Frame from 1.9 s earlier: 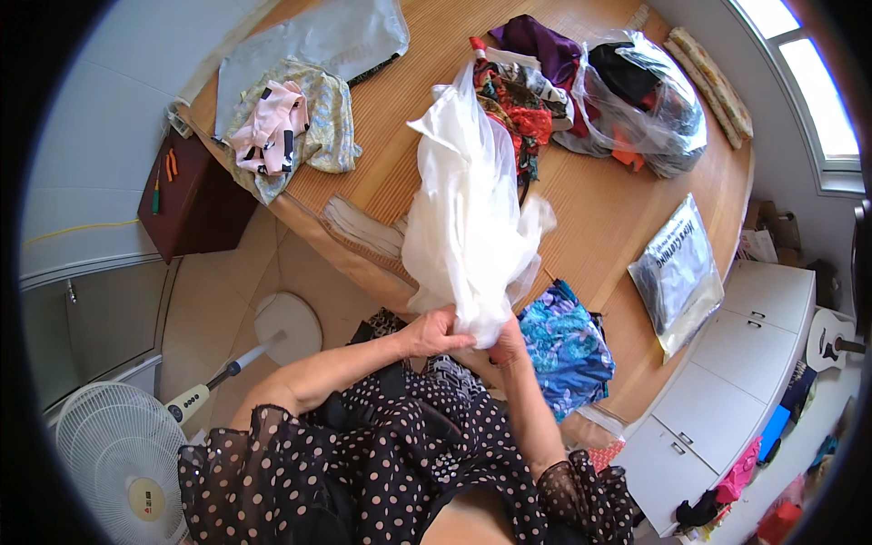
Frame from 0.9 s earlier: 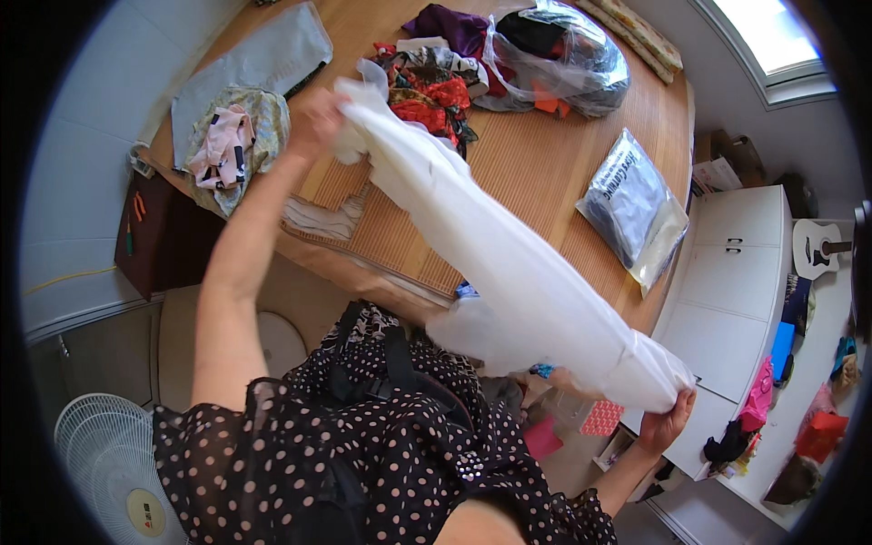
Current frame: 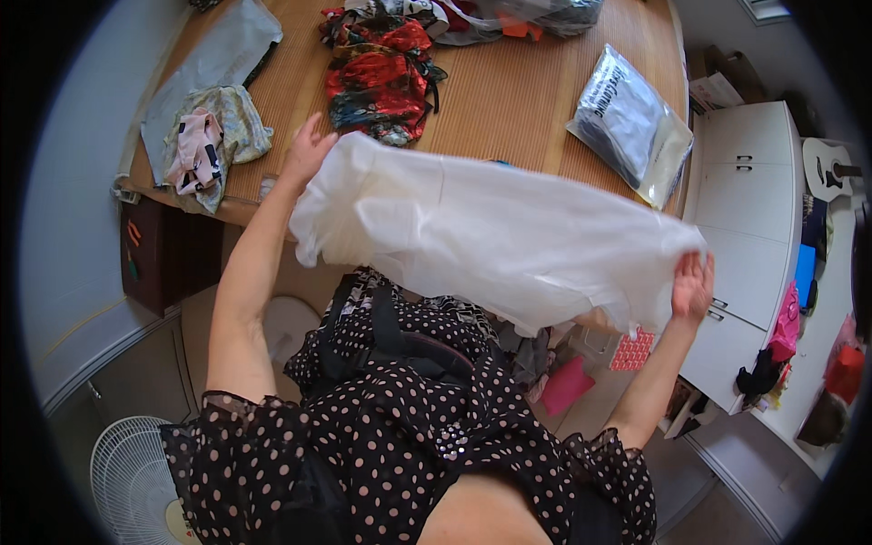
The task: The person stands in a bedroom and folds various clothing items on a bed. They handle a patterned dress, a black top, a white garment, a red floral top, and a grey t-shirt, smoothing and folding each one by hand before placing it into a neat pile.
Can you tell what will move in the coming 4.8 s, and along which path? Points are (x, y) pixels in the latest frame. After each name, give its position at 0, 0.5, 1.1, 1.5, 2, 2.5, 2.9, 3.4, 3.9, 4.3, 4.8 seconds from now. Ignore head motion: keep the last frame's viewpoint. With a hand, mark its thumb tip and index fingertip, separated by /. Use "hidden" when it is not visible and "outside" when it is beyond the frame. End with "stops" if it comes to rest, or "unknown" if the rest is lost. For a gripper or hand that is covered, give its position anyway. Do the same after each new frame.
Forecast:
sheer white garment: (490, 232) (483, 219) (475, 205) (483, 212) (517, 206) (728, 76) (583, 117) (520, 189) (516, 191) (516, 188) (650, 240)
left hand: (327, 135)/(322, 125) (387, 200)/(384, 183) (347, 54)/(346, 47) (451, 180)/(455, 161) (480, 110)/(482, 109) unknown
right hand: (708, 265)/(706, 251) (566, 260)/(568, 253) (543, 263)/(544, 259) (583, 244)/(598, 225) (662, 228)/(666, 219) unknown

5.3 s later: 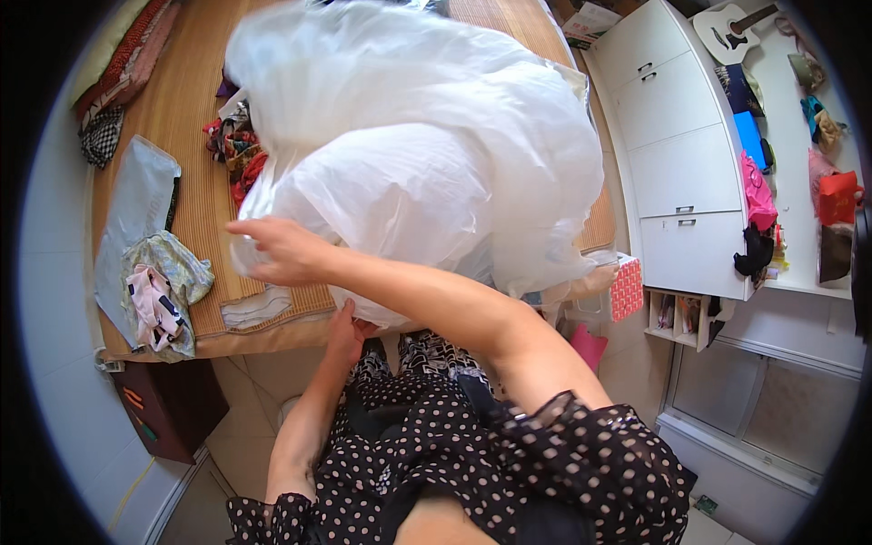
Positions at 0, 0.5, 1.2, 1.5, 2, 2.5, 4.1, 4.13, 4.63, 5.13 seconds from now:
sheer white garment: (422, 163) (413, 213) (411, 231) (404, 211) (381, 195) (412, 212) (371, 231) (371, 231) (399, 227) (406, 238)
left hand: (348, 300)/(360, 298) (361, 341)/(368, 334) (391, 371)/(382, 333) (352, 340)/(363, 337) (402, 327)/(406, 310) (346, 313)/(338, 304) (256, 325)/(249, 315) (256, 321)/(249, 311) (382, 357)/(401, 347) (350, 352)/(326, 342)
right hand: (257, 270)/(237, 231) (483, 308)/(468, 311) (602, 318)/(611, 313) (514, 123)/(522, 111) (404, 266)/(414, 245) (537, 330)/(526, 323) (414, 313)/(413, 284) (419, 316)/(418, 288) (465, 264)/(466, 257) (493, 233)/(501, 217)

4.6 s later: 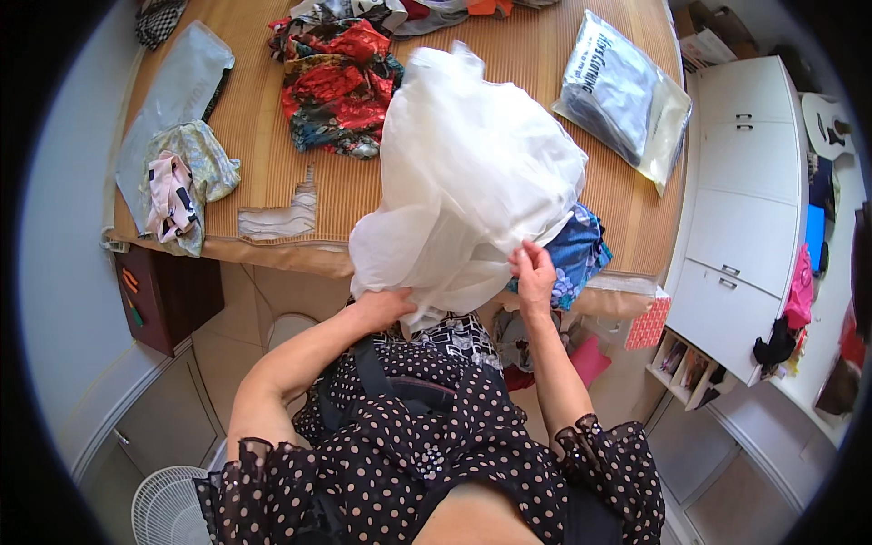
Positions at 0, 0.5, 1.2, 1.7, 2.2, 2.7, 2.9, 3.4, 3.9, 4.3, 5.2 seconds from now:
sheer white garment: (463, 184) (469, 199) (445, 194) (483, 191) (477, 181) (468, 195) (448, 212) (448, 202) (440, 157) (434, 156) (387, 212)
left hand: (397, 313)/(420, 308) (366, 295)/(343, 277) (321, 240)/(331, 235) (394, 288)/(403, 290) (394, 271)/(384, 230) (385, 262)/(397, 258) (383, 293)/(380, 250) (413, 222)/(431, 196) (383, 203)/(377, 184) (409, 207)/(409, 207) (358, 226)/(356, 212)
right hand: (518, 250)/(521, 241) (558, 228)/(573, 215) (457, 299)/(460, 289) (534, 256)/(534, 258) (423, 281)/(434, 239) (408, 284)/(408, 258) (413, 275)/(407, 259) (507, 266)/(522, 240) (469, 209)/(470, 163) (471, 181)/(457, 162) (438, 230)/(435, 203)

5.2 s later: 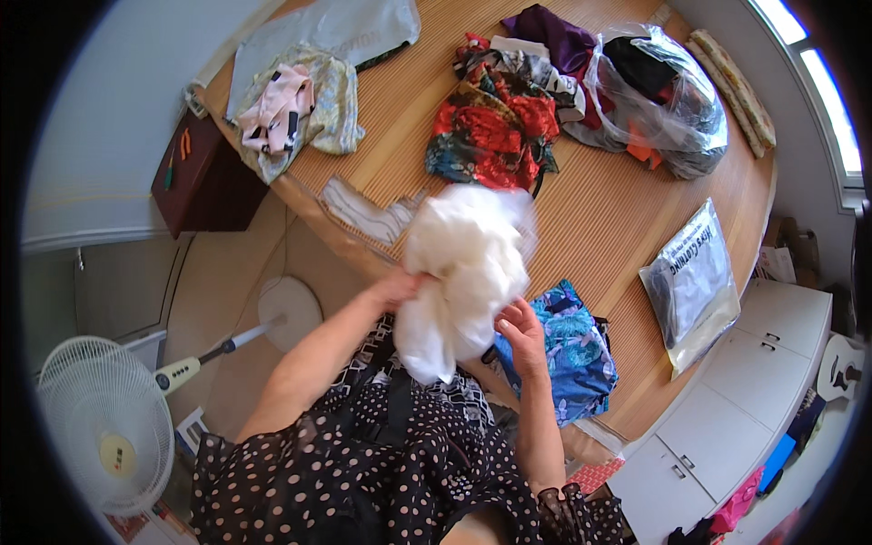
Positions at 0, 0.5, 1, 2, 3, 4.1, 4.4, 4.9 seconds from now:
sheer white garment: (463, 272) (356, 175) (349, 155) stops
red floral top: (490, 129) (490, 129) (499, 146) (474, 214) (473, 266) (447, 240) (447, 247) (445, 248)
left hand: (442, 275)/(444, 259) (322, 159)/(307, 146) (476, 141)/(484, 114) (459, 162)/(462, 159) (491, 251)/(499, 247) (504, 307)/(508, 309) (416, 215)/(423, 217) (435, 231)/(436, 216)
right hand: (503, 321)/(512, 296) (500, 292)/(519, 284) (498, 295)/(518, 284) (516, 258)/(516, 260) (513, 372)/(520, 377) (517, 350)/(527, 341) (470, 359)/(478, 353) (480, 345)/(489, 348)

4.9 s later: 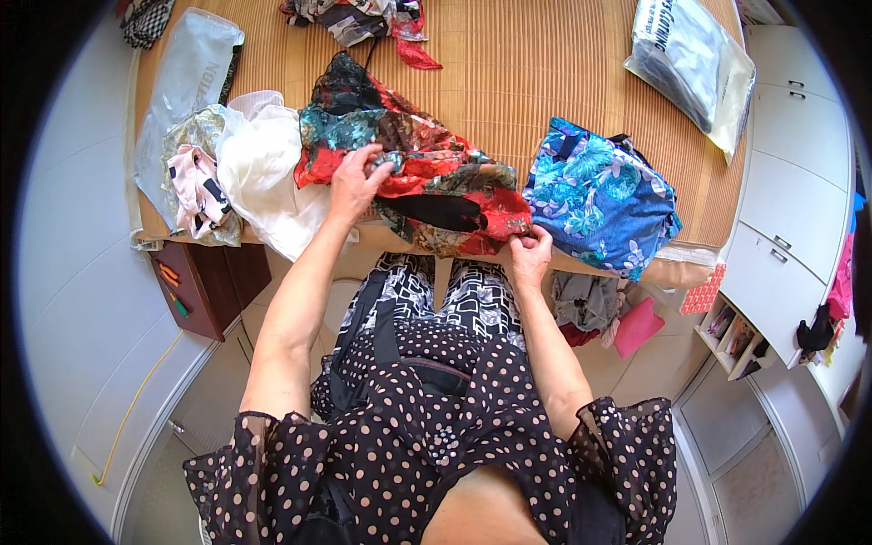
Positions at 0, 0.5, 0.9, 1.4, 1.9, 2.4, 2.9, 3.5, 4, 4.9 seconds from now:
red floral top: (416, 170) (463, 159) (487, 212) (478, 160) (476, 159) (482, 159) hidden (496, 95) (494, 100) (478, 91)
left hand: (387, 167)/(379, 152) (302, 169)/(303, 165) (216, 127)/(232, 98) (346, 138)/(343, 131) (368, 96)/(364, 88) (368, 86)/(367, 86) unknown
right hand: (513, 234)/(525, 231) (622, 243)/(624, 232) (719, 191)/(714, 174) (621, 176)/(622, 174) (597, 125)/(599, 127) (623, 125)/(625, 126) unknown

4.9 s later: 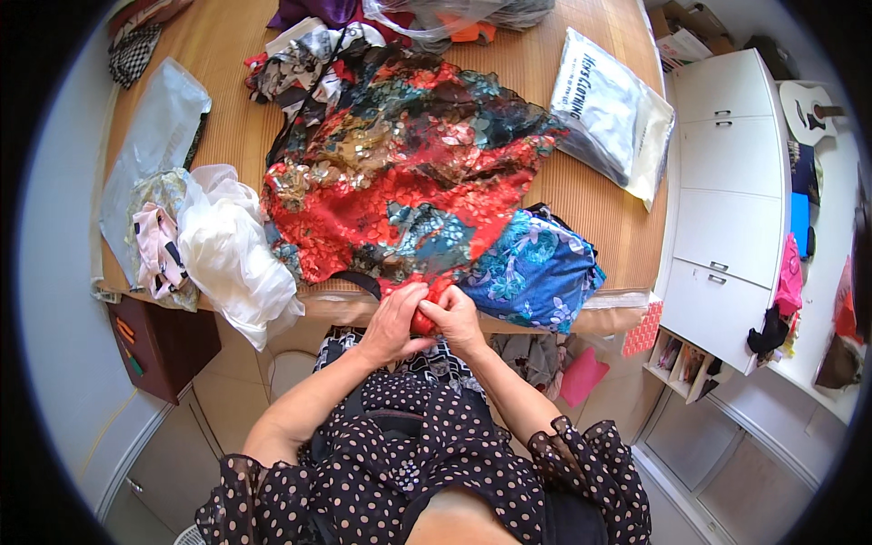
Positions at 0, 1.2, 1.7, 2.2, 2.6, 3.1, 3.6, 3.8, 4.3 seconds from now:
red floral top: (409, 177) (442, 213) (403, 183) (402, 184) (403, 186) (415, 167) (457, 150) (455, 154) (564, 192)
left hand: (425, 329)/(421, 292) (410, 337)/(423, 327) (322, 243)/(302, 239) (319, 245)/(303, 244) (338, 275)/(363, 279) (385, 207)/(366, 174) (409, 213)/(393, 210) (419, 198)/(407, 201) (505, 189)/(518, 177)
right hand: (429, 300)/(445, 307) (599, 176)/(598, 170) (485, 123)/(492, 112) (406, 278)/(396, 266) (395, 281)/(391, 271) (419, 235)/(411, 231) (535, 168)/(541, 172) (512, 155)/(515, 160) (623, 228)/(617, 207)

